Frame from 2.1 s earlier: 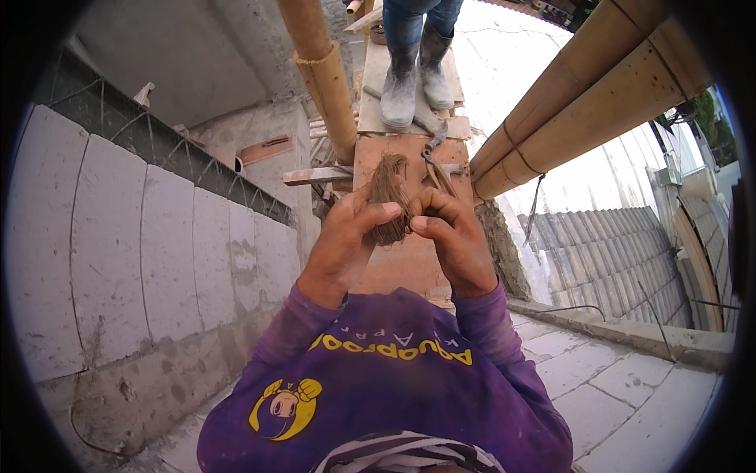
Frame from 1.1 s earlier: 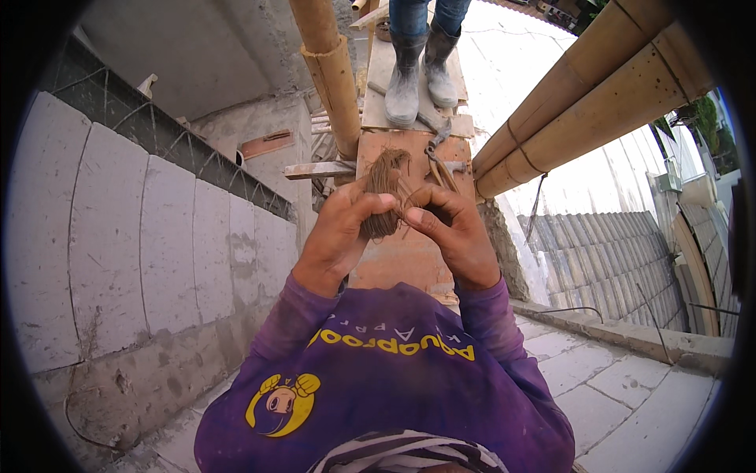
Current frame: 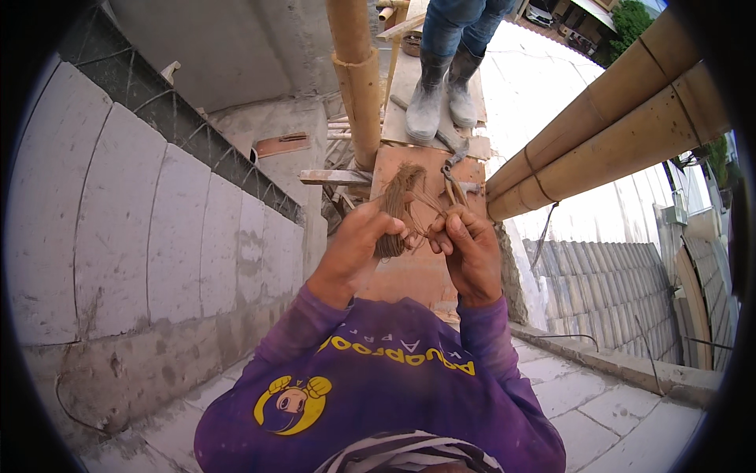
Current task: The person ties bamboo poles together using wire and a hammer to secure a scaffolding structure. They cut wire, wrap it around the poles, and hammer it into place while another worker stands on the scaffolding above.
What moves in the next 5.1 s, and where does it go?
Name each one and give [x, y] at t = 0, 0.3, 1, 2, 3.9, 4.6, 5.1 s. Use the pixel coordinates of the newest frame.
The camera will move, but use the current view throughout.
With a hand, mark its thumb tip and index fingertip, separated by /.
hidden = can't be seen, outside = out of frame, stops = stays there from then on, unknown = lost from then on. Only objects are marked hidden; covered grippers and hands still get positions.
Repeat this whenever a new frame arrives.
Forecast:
thick bundle of rusty tie wire: [396, 207] [407, 202] [443, 220] [436, 422] [332, 170] [289, 178] [267, 196]
thin bunch of wire strands: hidden hidden hidden hidden [362, 208] [633, 218] [656, 247]
left hand: [398, 220]/[415, 203] [388, 216]/[406, 199] [398, 208]/[410, 212] [348, 226]/[355, 204] [334, 133]/[346, 143] [266, 152]/[284, 152] [161, 301]/[205, 260]
right hand: [454, 218]/[432, 228] [445, 227]/[418, 216] [424, 225]/[409, 232] [352, 281]/[353, 274] [370, 218]/[367, 235] [652, 311]/[637, 300] [700, 331]/[688, 319]

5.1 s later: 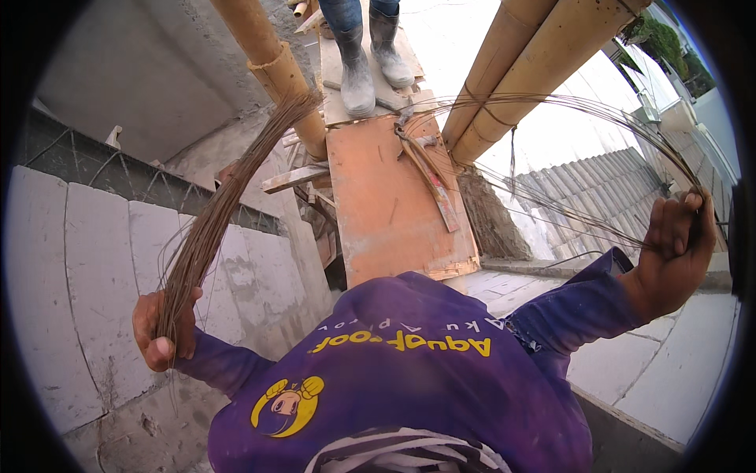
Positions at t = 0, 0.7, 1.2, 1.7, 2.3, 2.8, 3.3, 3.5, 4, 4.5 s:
thick bundle of rusty tie wire: [219, 213] [427, 239] [345, 259] stops
thin bunch of wire strands: [626, 130] [678, 147] [470, 90] [290, 185] [251, 183] [243, 218] [232, 177] [231, 168] [230, 156] outside
long-handled wire pincers: [419, 158] [419, 158] [419, 158] [419, 158] [419, 158] [415, 152] [454, 30] outside hidden hidden
left hand: [158, 344]/[185, 293] [343, 225]/[365, 228] [295, 221]/[294, 209] [262, 151]/[288, 139] [163, 143]/[187, 115] [216, 193]/[243, 175] [251, 186]/[287, 175] [258, 187]/[294, 175] [271, 208]/[311, 200] [359, 110]/[367, 69]
right hand: [706, 204]/[688, 194] [728, 269]/[725, 244] [537, 110]/[503, 105] [344, 209]/[336, 217] [373, 207]/[360, 201] [422, 175]/[440, 164] [460, 54]/[451, 61] outside unknown

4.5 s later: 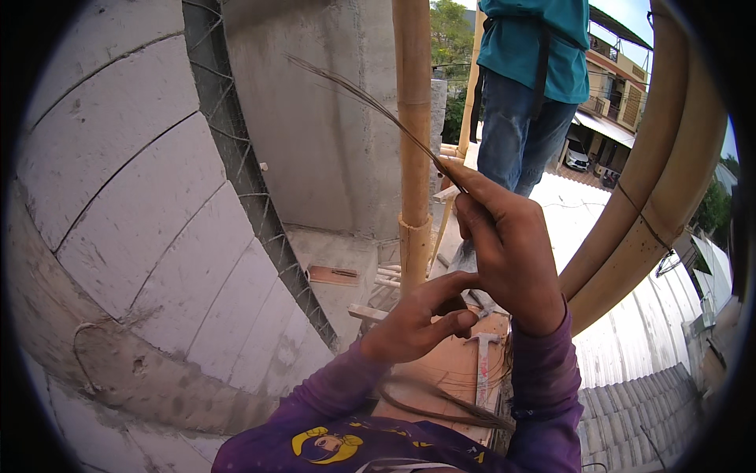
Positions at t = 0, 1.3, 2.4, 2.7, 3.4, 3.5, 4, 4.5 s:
thin bunch of wire strands: [416, 142] [442, 249] [434, 233] [435, 232] [433, 228] [432, 229] [438, 246] [436, 238]
left hand: [468, 305]/[482, 280] [429, 210]/[439, 210] [429, 218]/[431, 216] stops
right hand: [463, 202]/[449, 163] [451, 275]/[449, 254] [436, 230]/[435, 231] [439, 233]/[436, 231] [435, 225]/[433, 226] [434, 223]/[432, 226] [440, 257]/[440, 246] [439, 241]/[437, 231]

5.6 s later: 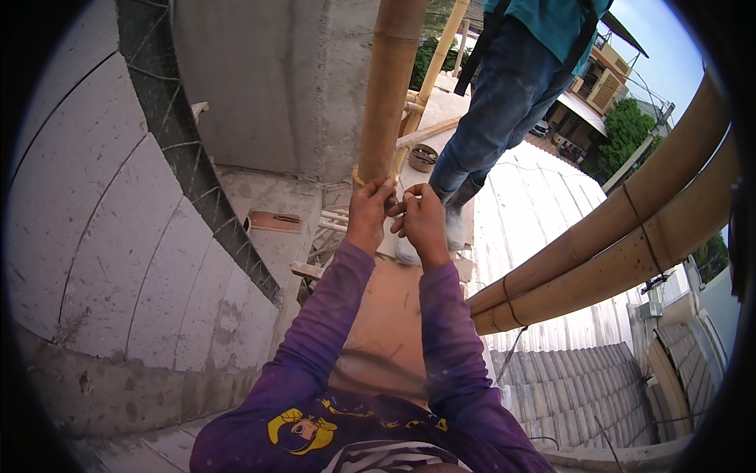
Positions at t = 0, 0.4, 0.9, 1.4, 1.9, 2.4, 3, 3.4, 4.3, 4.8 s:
thin bunch of wire strands: [398, 194] [396, 201] [401, 202] [403, 199] [406, 201] [409, 202] [414, 204] [413, 207] [415, 201] [419, 198]
left hand: [390, 181]/[391, 180] [390, 179]/[388, 178] [393, 182]/[397, 180] [397, 185]/[400, 181] [401, 187]/[404, 192] [405, 189]/[403, 189] [410, 196]/[409, 201] [405, 195]/[407, 197] [408, 189]/[408, 191] [410, 194]/[414, 196]
right hand: [408, 195]/[403, 196] [406, 202]/[402, 203] [410, 202]/[405, 205] [411, 201]/[406, 205] [413, 202]/[406, 206] [414, 200]/[411, 206] [421, 200]/[416, 204] [423, 201]/[417, 205] [417, 203]/[414, 206] [421, 198]/[415, 202]

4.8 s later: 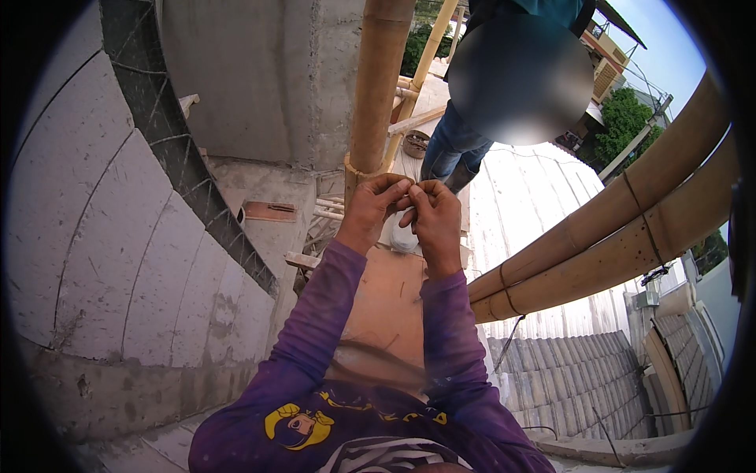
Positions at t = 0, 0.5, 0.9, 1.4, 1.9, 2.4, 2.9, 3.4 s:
right hand: [415, 185]/[409, 190] [411, 188]/[405, 192] [415, 187]/[416, 188] [418, 186]/[418, 188] [421, 185]/[419, 190] [421, 178]/[419, 174] [419, 186]/[413, 172] [415, 196]/[411, 175]

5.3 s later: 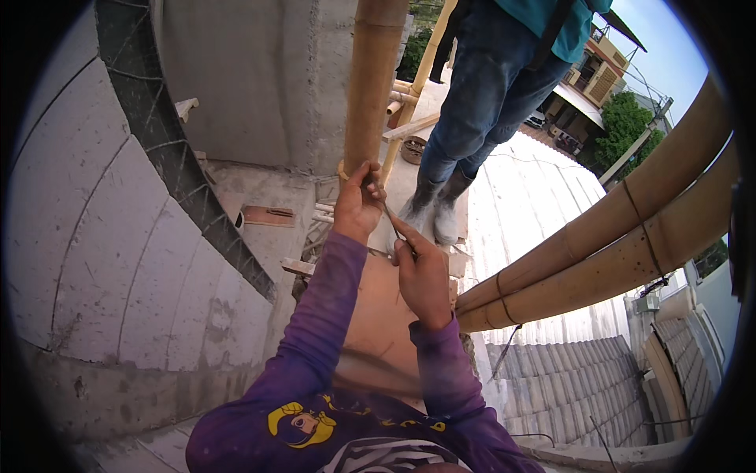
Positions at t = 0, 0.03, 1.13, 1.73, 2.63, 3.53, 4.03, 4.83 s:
thin bunch of wire strands: [389, 213] [389, 212] [387, 202] [382, 196] [387, 221] [374, 248] [480, 204] [378, 167]
left hand: [365, 162]/[373, 164] [364, 162]/[372, 165] [371, 157]/[383, 156] [376, 165]/[388, 167] [374, 182]/[384, 187] [311, 199]/[322, 198] [283, 174]/[292, 172] [340, 163]/[346, 158]
right hand: [402, 243]/[398, 220] [400, 244]/[397, 221] [398, 226]/[393, 200] [395, 232]/[388, 206] [401, 252]/[395, 228] [430, 303]/[425, 284] [515, 264]/[510, 247] [386, 181]/[376, 172]

